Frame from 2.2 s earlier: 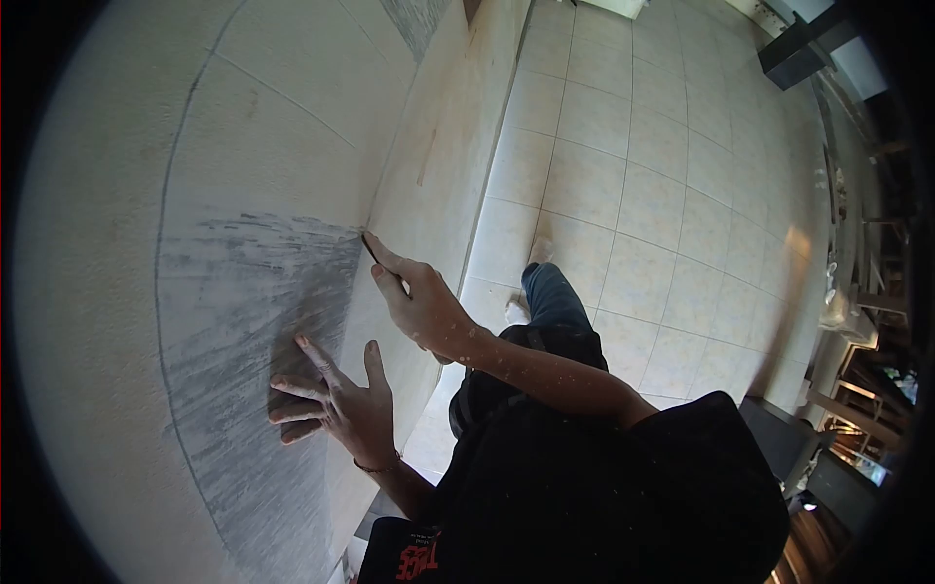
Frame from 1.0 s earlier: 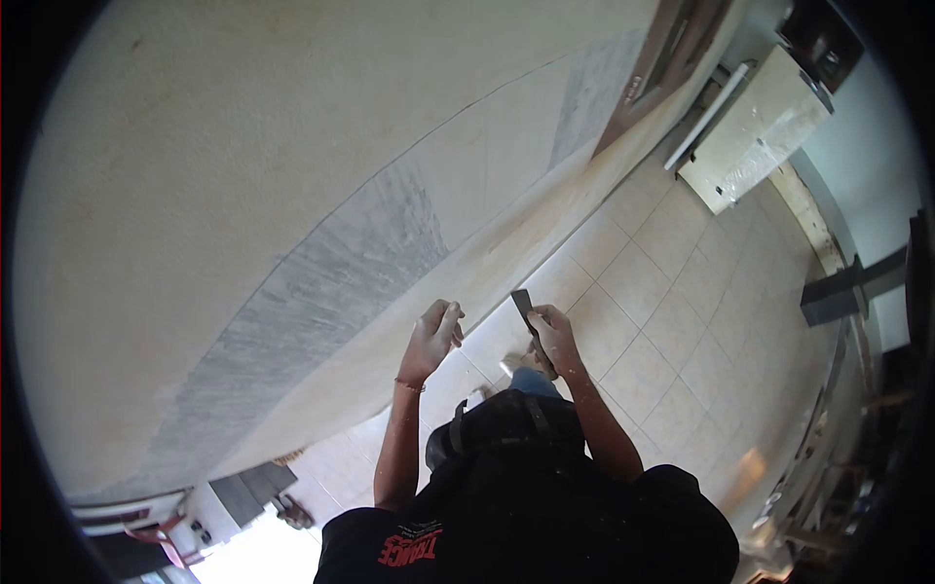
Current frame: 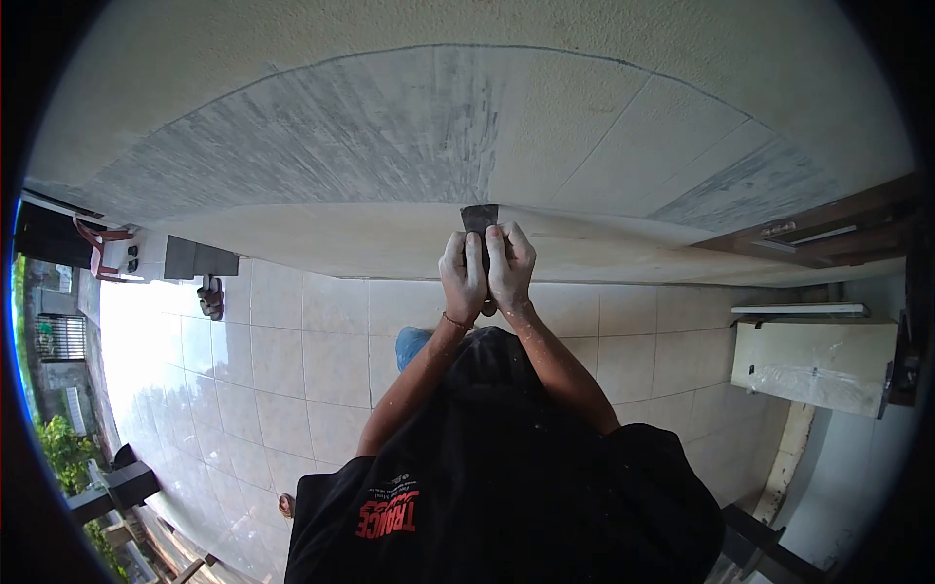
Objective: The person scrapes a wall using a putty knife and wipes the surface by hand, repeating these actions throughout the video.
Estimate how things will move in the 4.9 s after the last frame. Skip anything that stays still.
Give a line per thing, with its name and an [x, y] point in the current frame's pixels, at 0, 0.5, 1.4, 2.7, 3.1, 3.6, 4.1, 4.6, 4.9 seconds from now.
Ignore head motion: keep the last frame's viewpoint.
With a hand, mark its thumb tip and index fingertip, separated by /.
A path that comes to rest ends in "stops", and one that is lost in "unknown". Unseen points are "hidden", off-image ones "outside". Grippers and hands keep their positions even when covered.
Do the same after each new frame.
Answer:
metal putty knife: [484, 258] [481, 247] [485, 224] [482, 223] [487, 192] [497, 218] [505, 193] [503, 175] [503, 176]
left hand: [473, 236]/[477, 251] [470, 225]/[474, 244] [473, 200]/[473, 224] [465, 182]/[467, 212] [467, 146]/[464, 183] [479, 153]/[477, 194] [486, 134]/[489, 176] [481, 112]/[492, 155] [485, 116]/[485, 165]
right hand: [493, 226]/[493, 242] [492, 214]/[491, 233] [499, 189]/[499, 217] [495, 168]/[496, 203] [509, 128]/[501, 170] [522, 136]/[511, 176] [523, 121]/[517, 167] [527, 98]/[516, 146] [527, 109]/[517, 156]

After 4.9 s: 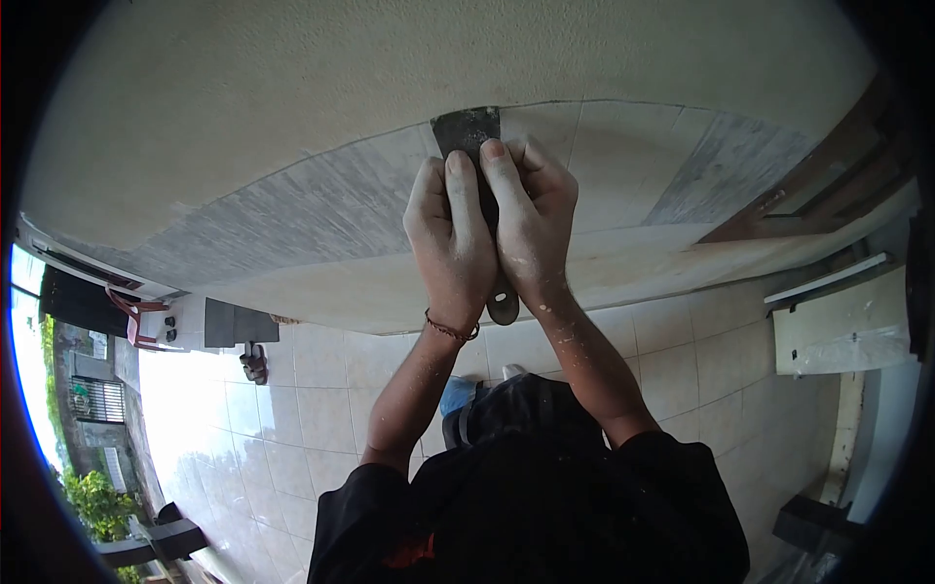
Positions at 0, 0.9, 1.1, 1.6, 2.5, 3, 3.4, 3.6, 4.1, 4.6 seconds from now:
metal putty knife: [486, 210] [481, 235] [480, 234] [487, 252] [483, 223] [487, 229] [486, 222] [488, 232] [488, 235] [486, 222]
left hand: [463, 169]/[472, 204] [458, 190]/[474, 213] [456, 182]/[471, 206] [465, 187]/[484, 215] [461, 171]/[478, 199] [466, 170]/[489, 185] [461, 157]/[483, 191] [464, 166]/[484, 199] [464, 169]/[487, 194] [461, 160]/[486, 181]
right hand: [493, 157]/[494, 193] [484, 174]/[486, 208] [484, 167]/[486, 203] [493, 175]/[495, 212] [495, 164]/[494, 202] [495, 157]/[498, 199] stops

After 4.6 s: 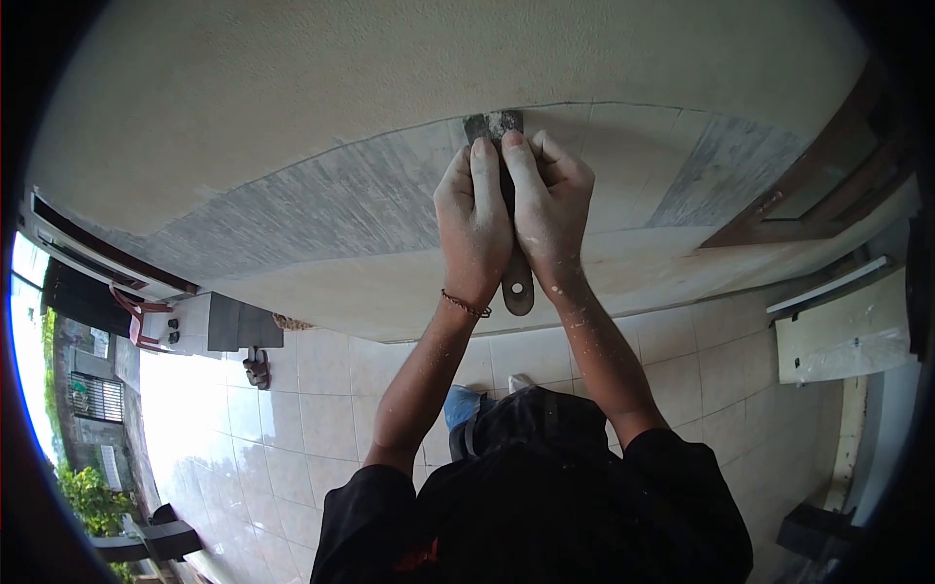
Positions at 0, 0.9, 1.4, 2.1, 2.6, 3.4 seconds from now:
metal putty knife: [507, 209] [609, 351] [602, 333] [652, 375] [795, 459] [682, 344]
left hand: [486, 151]/[507, 173] [544, 221]/[501, 162] [470, 284]/[447, 259] [439, 463]/[443, 467] [485, 483]/[480, 486] [569, 386]/[569, 386]
right hand: [513, 147]/[524, 188] [615, 318]/[613, 335] [611, 317]/[599, 318] [649, 365]/[643, 374] [797, 450]/[792, 461] [683, 336]/[688, 330]

